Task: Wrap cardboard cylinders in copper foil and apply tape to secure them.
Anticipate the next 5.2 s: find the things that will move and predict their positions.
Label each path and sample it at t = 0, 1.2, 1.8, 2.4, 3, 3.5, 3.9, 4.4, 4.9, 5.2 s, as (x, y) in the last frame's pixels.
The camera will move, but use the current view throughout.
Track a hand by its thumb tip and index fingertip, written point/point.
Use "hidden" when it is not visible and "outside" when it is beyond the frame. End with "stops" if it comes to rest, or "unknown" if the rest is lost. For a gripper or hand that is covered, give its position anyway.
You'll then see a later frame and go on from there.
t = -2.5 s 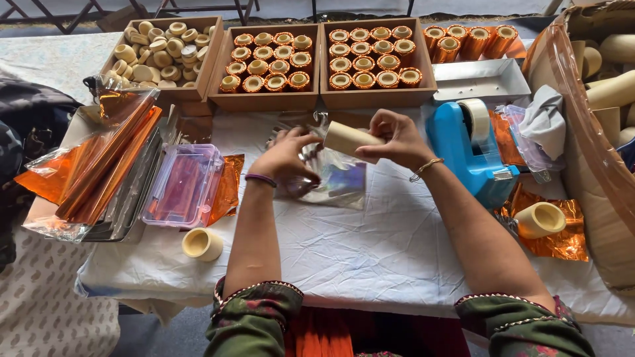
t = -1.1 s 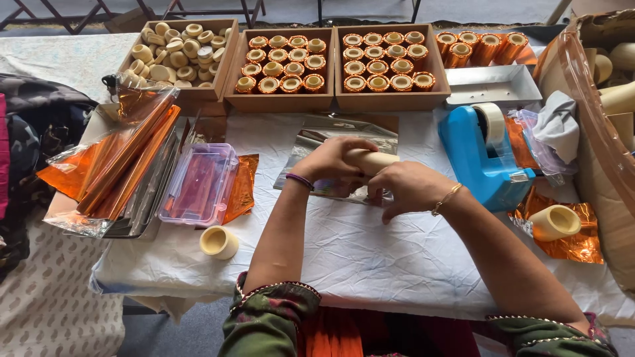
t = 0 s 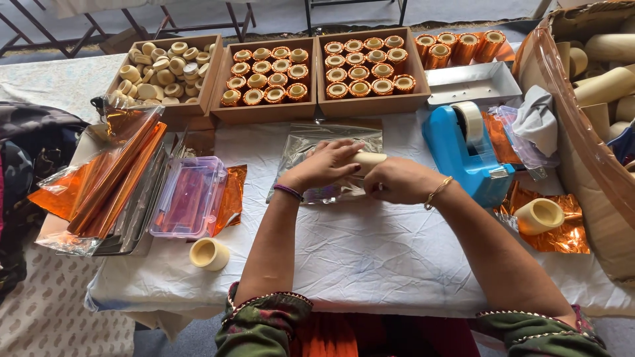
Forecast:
cardboard cylinder: (359, 162) (346, 159) (347, 162) (348, 158) (343, 160) (338, 164) stops
copper foil sheet: (329, 162) (343, 154) (341, 156) (333, 154) (331, 155) (328, 160) stops
left hand: (357, 174)/(364, 147) (331, 138)/(322, 124) (329, 137)/(327, 134) (371, 161)/(369, 154) (363, 170)/(364, 155) (362, 170)/(360, 162) (357, 159)/(358, 161) stops
right hand: (374, 196)/(373, 195) (372, 165)/(372, 152) (371, 164)/(368, 153) (372, 159)/(372, 152) (379, 150)/(380, 140) (435, 138)/(436, 127) (507, 160)/(514, 156) (496, 164)/(499, 162) (503, 161)/(501, 163) (504, 176)/(535, 151)

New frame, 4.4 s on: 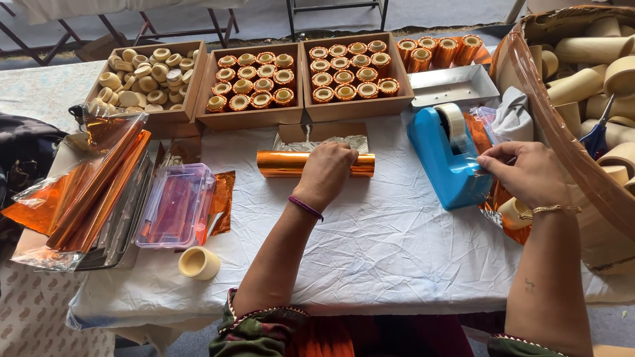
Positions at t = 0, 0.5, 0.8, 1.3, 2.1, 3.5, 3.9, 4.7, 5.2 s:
left hand: (348, 158)/(350, 161) (347, 158)/(348, 162) (346, 158)/(349, 161) (348, 161)/(347, 162) (350, 166)/(352, 124) (351, 172)/(340, 109) (353, 171)/(342, 115) (342, 160)/(350, 137) (349, 155)/(348, 152)
right hand: (480, 158)/(483, 157) (487, 156)/(484, 158) (488, 170)/(515, 145) (500, 183)/(511, 169) (358, 155)/(352, 130) (354, 142)/(362, 137) (365, 142)/(370, 131) (370, 154)/(364, 121) (364, 176)/(367, 115)

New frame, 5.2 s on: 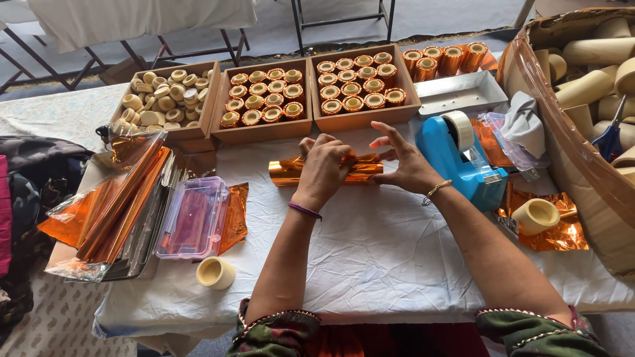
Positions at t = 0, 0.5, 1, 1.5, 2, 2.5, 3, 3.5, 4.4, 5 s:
left hand: (355, 164)/(353, 161) (358, 157)/(354, 157) (357, 161)/(352, 161) (357, 165)/(355, 167) (355, 162)/(352, 164) (354, 165)/(354, 158) (353, 170)/(355, 160) (352, 167)/(353, 144) (352, 167)/(351, 148) (349, 166)/(349, 142)
right hand: (369, 185)/(371, 124) (365, 182)/(371, 128) (366, 175)/(372, 136) (367, 161)/(367, 150) (369, 165)/(369, 138) (367, 171)/(362, 145) (373, 168)/(363, 149) (371, 160)/(365, 152) (368, 164)/(357, 135) (483, 162)/(491, 157)

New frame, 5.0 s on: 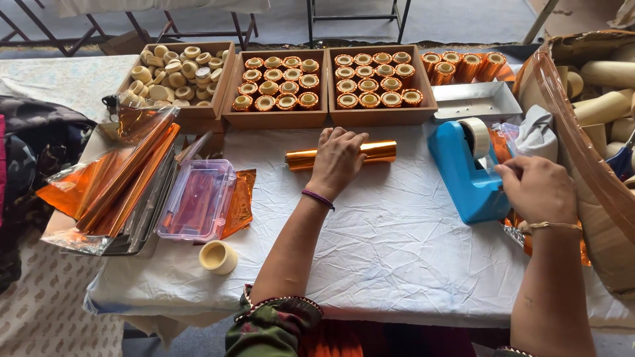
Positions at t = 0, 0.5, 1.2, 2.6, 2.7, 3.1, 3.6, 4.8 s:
left hand: (363, 158)/(365, 134) (362, 150)/(362, 151) (361, 152)/(359, 143) (358, 143)/(357, 142) (357, 142)/(356, 141) (367, 149)/(366, 149) (364, 150)/(367, 147) (366, 160)/(361, 142)
right hand: (498, 167)/(506, 163) (505, 176)/(512, 174) (386, 179)/(401, 130) (372, 169)/(377, 152) (372, 174)/(373, 152) (367, 165)/(376, 146) (380, 160)/(382, 116) (384, 152)/(378, 136)

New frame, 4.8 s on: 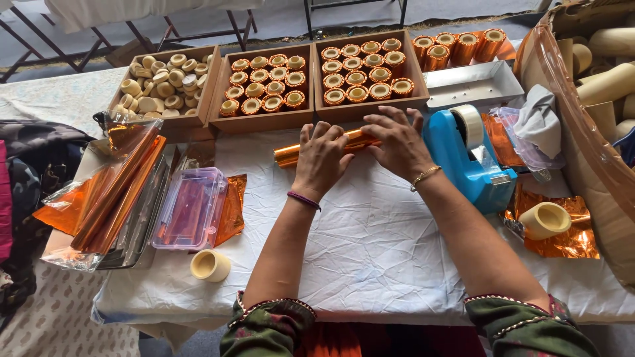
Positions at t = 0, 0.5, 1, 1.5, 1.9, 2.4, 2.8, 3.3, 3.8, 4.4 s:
cardboard cylinder: (334, 147) (329, 146) (327, 146) (327, 144) (326, 145) (329, 146) (330, 149) (330, 147) (330, 148) (364, 123)
copper foil sheet: (329, 148) (327, 146) (325, 147) (325, 144) (325, 145) (327, 146) (329, 149) (329, 147) (328, 148) (363, 104)
left hand: (352, 157)/(345, 140) (352, 159)/(345, 142) (351, 160)/(344, 142) (351, 161)/(343, 140) (351, 162)/(342, 139) (339, 144)/(345, 135) (335, 148)/(340, 119) (339, 153)/(342, 121) (336, 153)/(340, 122) (303, 125)/(299, 107)
right hand: (370, 148)/(362, 132) (492, 157)/(503, 155) (501, 166)/(499, 167) (507, 176)/(525, 155) (516, 193)/(537, 169) (366, 148)/(367, 142) (358, 140)/(378, 121) (357, 138)/(383, 132) (361, 146)/(381, 139) (357, 138)/(371, 120)

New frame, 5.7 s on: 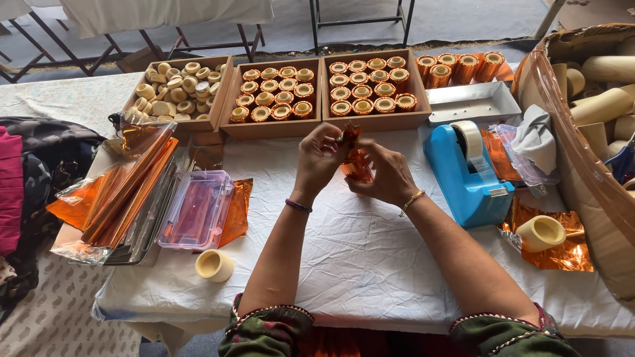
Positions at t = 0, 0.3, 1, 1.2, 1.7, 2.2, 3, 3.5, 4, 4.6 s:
cardboard cylinder: (357, 166) (360, 171) (364, 173) (363, 168) (359, 166) (360, 165) (360, 165) (362, 163) (377, 156) (376, 154)
copper foil sheet: (355, 159) (359, 167) (364, 171) (363, 166) (359, 164) (360, 164) (360, 164) (362, 163) (377, 156) (376, 154)
left hand: (351, 142)/(348, 139) (350, 151)/(351, 147) (346, 148)/(355, 151) (358, 157)/(361, 155) (354, 146)/(356, 150) (348, 141)/(357, 143) (365, 167)/(355, 129) (357, 163)/(354, 127) (364, 175)/(370, 148) (364, 173)/(362, 149)
right hand: (346, 180)/(354, 147) (346, 178)/(357, 139) (353, 176)/(358, 154) (353, 170)/(364, 151) (352, 172)/(365, 149) (354, 174)/(364, 140) (365, 177)/(373, 128) (367, 173)/(362, 141) (379, 152)/(375, 131) (369, 148)/(379, 131)

